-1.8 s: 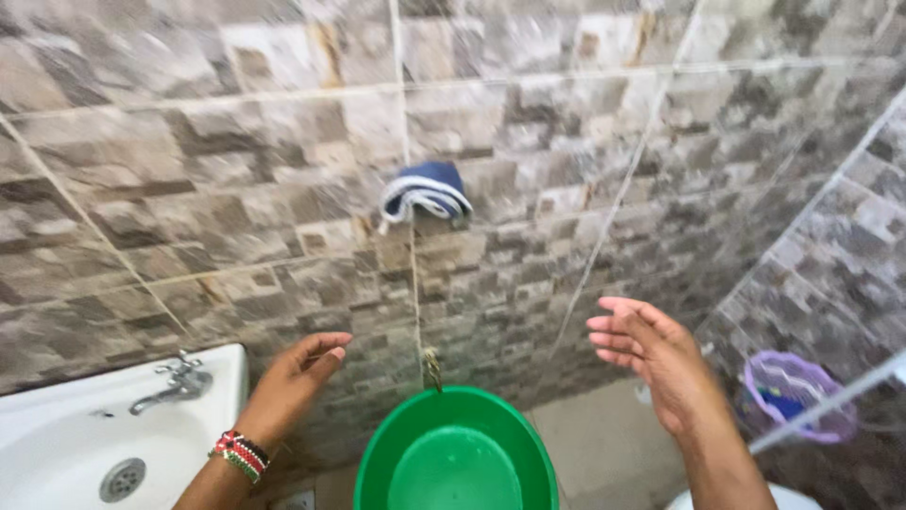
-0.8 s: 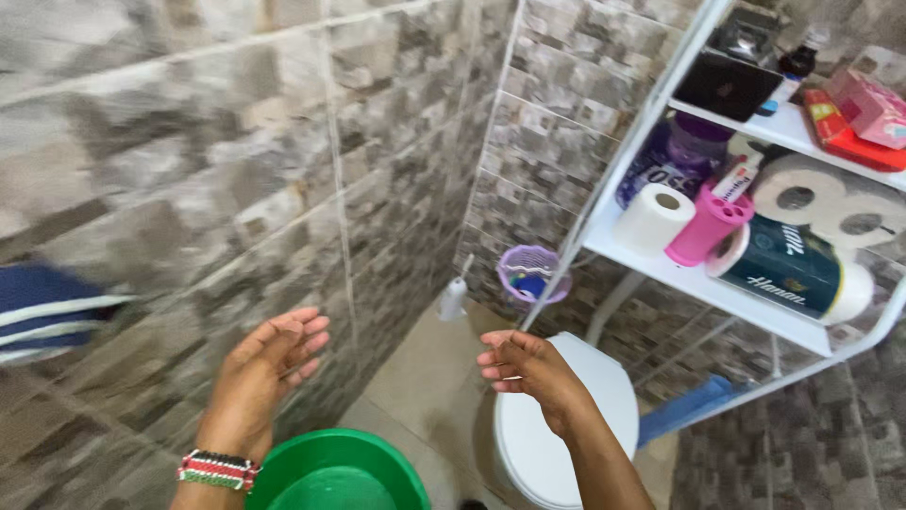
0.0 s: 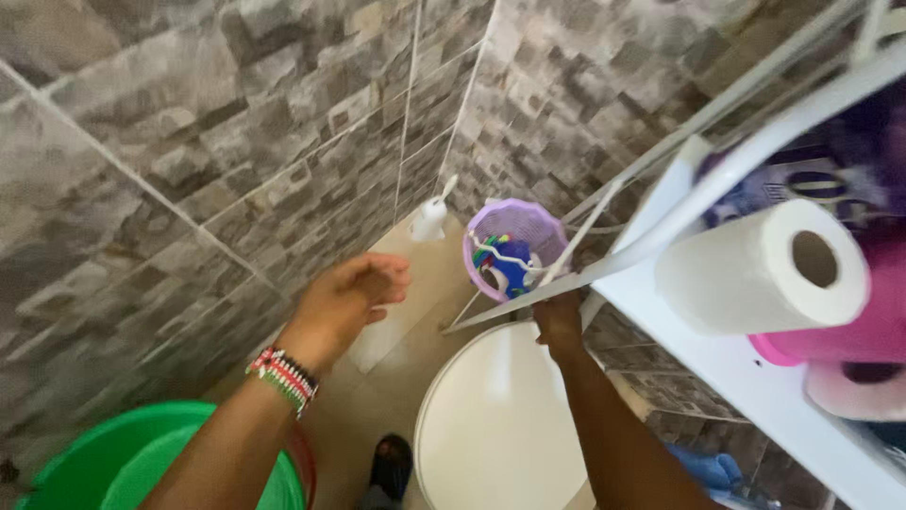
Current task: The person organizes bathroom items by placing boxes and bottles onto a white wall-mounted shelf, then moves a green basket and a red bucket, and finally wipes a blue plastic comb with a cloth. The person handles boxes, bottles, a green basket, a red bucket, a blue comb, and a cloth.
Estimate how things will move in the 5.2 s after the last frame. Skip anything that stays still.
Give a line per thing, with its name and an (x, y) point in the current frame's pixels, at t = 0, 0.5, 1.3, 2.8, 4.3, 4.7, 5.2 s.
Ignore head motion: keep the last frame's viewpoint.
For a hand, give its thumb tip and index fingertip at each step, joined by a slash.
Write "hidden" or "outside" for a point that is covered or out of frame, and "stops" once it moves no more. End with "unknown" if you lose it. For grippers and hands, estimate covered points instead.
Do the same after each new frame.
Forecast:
blue plastic comb: (514, 262) (514, 262) (360, 441) outside outside outside hidden
left hand: (386, 280)/(405, 268) (344, 305)/(364, 289) outside/(52, 504) outside outside unknown
right hand: (536, 296)/(542, 294) (547, 282)/(546, 284) (470, 479)/(457, 492) outside outside/(110, 501) outside outside

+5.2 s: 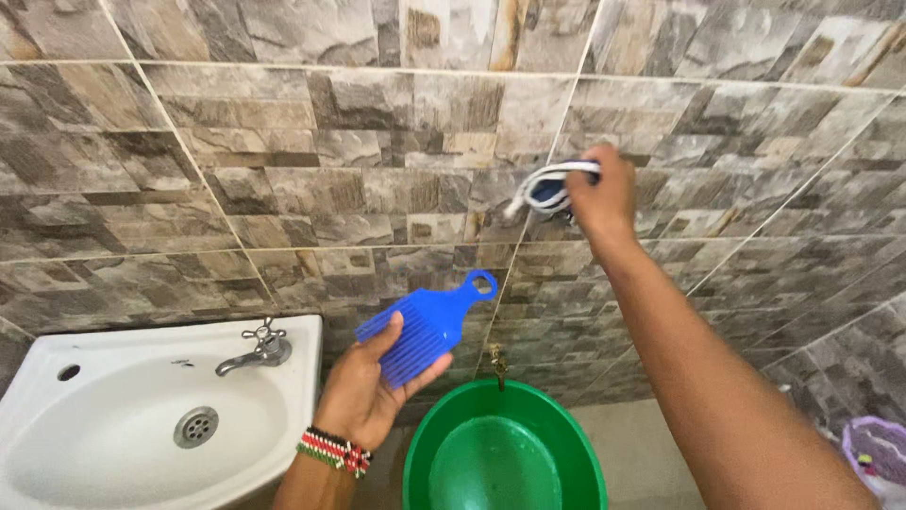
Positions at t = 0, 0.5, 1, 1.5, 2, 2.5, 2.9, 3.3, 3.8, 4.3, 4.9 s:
blue plastic comb: (429, 323) (488, 285) (545, 312) (551, 322) (617, 359) (603, 388) (623, 373) (627, 317) (598, 325) (642, 319) (577, 358)
navy cloth with white trim: (556, 188) (547, 279) (584, 316) (663, 299) (588, 342) (644, 369) (727, 330) (601, 344) (605, 333) (664, 377) (795, 367)
left hand: (393, 316)/(419, 310) (468, 281)/(491, 274) (535, 311)/(551, 304) (534, 328)/(544, 314) (584, 404)/(615, 350) (594, 328)/(582, 308) (570, 342)/(581, 349) (583, 359)/(601, 343) (588, 345)/(604, 333) (599, 338)/(608, 327) (546, 380)/(560, 371)
right hand: (573, 169)/(586, 155) (564, 267)/(566, 231) (596, 316)/(578, 281) (676, 302)/(679, 257) (617, 336)/(613, 323) (601, 385)/(600, 344) (728, 315)/(745, 289) (609, 369)/(600, 320) (608, 347)/(602, 301) (730, 365)/(698, 358) (803, 347)/(800, 335)

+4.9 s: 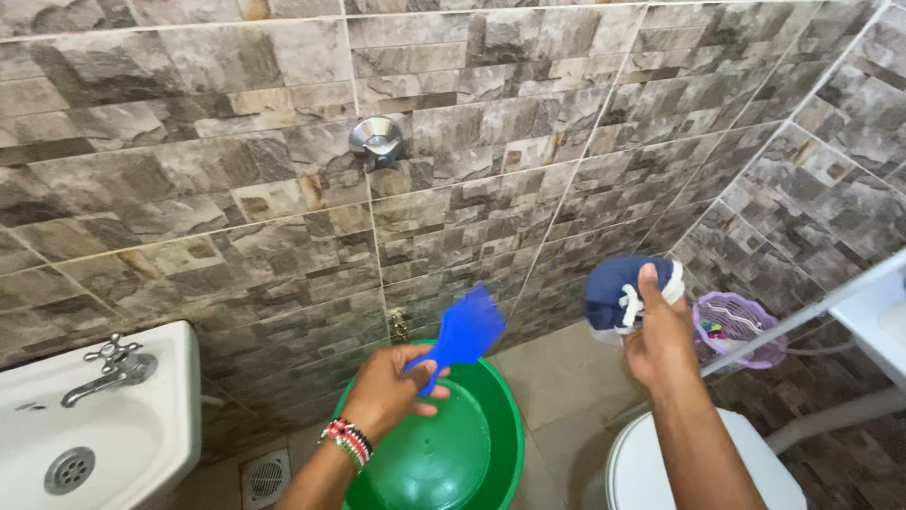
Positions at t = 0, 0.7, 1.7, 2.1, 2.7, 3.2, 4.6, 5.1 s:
blue plastic comb: (463, 333) (494, 311) (461, 302) (482, 298) (474, 317) (486, 290) (341, 247) (337, 247)
navy cloth with white trim: (627, 293) (551, 291) (561, 307) (484, 285) (513, 282) (452, 318) (461, 208) (416, 154)
left hand: (437, 362)/(451, 350) (448, 345)/(458, 329) (430, 325)/(445, 321) (464, 319)/(473, 314) (436, 330)/(448, 320) (442, 320)/(453, 313) (281, 268)/(304, 258) (281, 267)/(304, 258)
right hand: (633, 276)/(630, 267) (565, 281)/(566, 245) (571, 295)/(566, 278) (497, 315)/(478, 268) (533, 299)/(512, 266) (472, 346)/(446, 305) (506, 162)/(495, 172) (440, 83)/(423, 72)

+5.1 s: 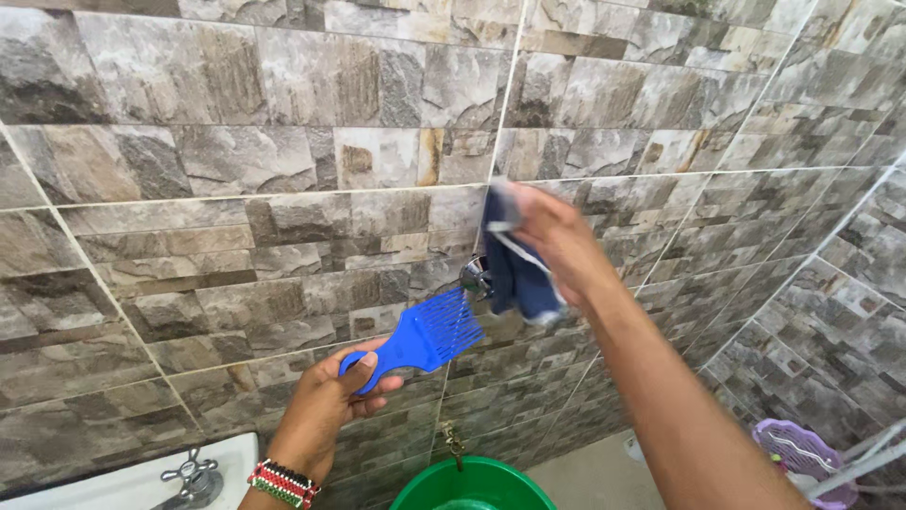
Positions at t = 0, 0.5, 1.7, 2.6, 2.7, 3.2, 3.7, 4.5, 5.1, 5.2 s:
blue plastic comb: (422, 339) (425, 342) (844, 462) (871, 430) (848, 414) hidden hidden (884, 382) stops
navy cloth with white trim: (515, 265) (475, 282) (540, 294) hidden hidden hidden hidden hidden hidden hidden
left hand: (373, 356)/(387, 346) (372, 361)/(386, 350) (784, 451)/(775, 420) (747, 379)/(755, 372) (737, 363)/(740, 357) (736, 339)/(739, 343) (745, 356)/(752, 360) (751, 346)/(755, 350) (846, 330)/(848, 351) outside
right hand: (529, 203)/(512, 192) (510, 265)/(496, 267) outside/(790, 498) (879, 480)/(839, 479) (844, 455)/(816, 453) (802, 393)/(796, 403) (760, 436)/(763, 445) (746, 391)/(766, 377) (904, 433)/(886, 433) outside

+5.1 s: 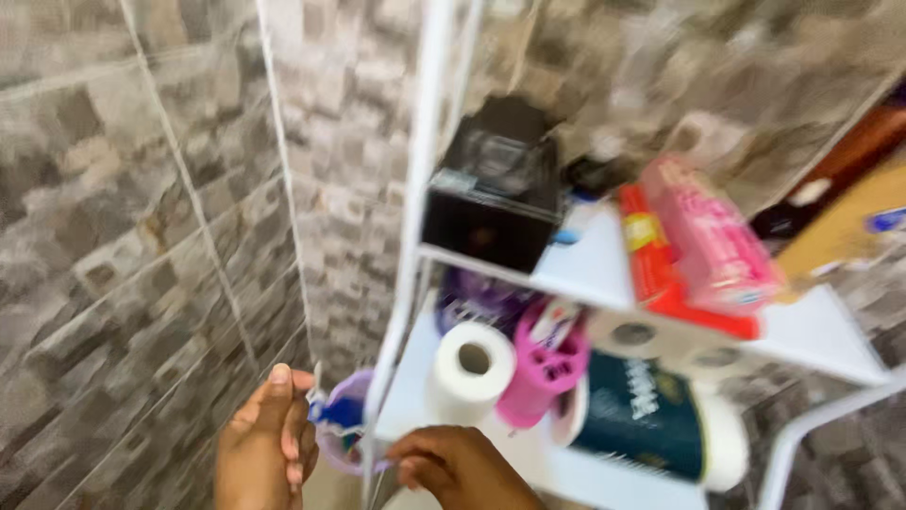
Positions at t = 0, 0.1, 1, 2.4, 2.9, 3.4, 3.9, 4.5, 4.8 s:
long pink box: (705, 234) (705, 234) (705, 234) (705, 234) (705, 234) (751, 228) (778, 234) (727, 247) (731, 251)
red wipes packet: (658, 276) (658, 276) (658, 276) (658, 276) (658, 276) (680, 258) (680, 262) (670, 272) (671, 270)
left hand: (280, 372)/(312, 387) (310, 338)/(340, 386) unknown
right hand: (402, 463)/(399, 461) (454, 452)/(446, 460) unknown

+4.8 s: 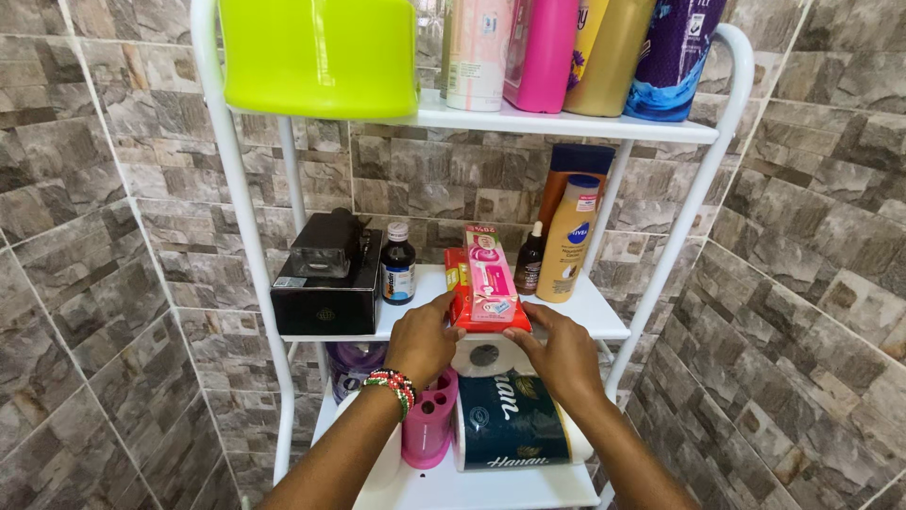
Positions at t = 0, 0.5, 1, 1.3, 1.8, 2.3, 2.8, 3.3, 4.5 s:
left hand: (462, 333)/(450, 292) (454, 342)/(450, 291) (375, 432)/(372, 409) (401, 451)/(397, 410) (426, 450)/(422, 395) (377, 432)/(366, 395) (306, 479)/(296, 459) outside unknown
right hand: (504, 333)/(526, 306) (508, 330)/(529, 298) (567, 419)/(568, 409) (511, 474)/(518, 457) (508, 463)/(512, 460) (529, 440)/(525, 432) (519, 424)/(505, 426) (410, 484)/(394, 487) outside

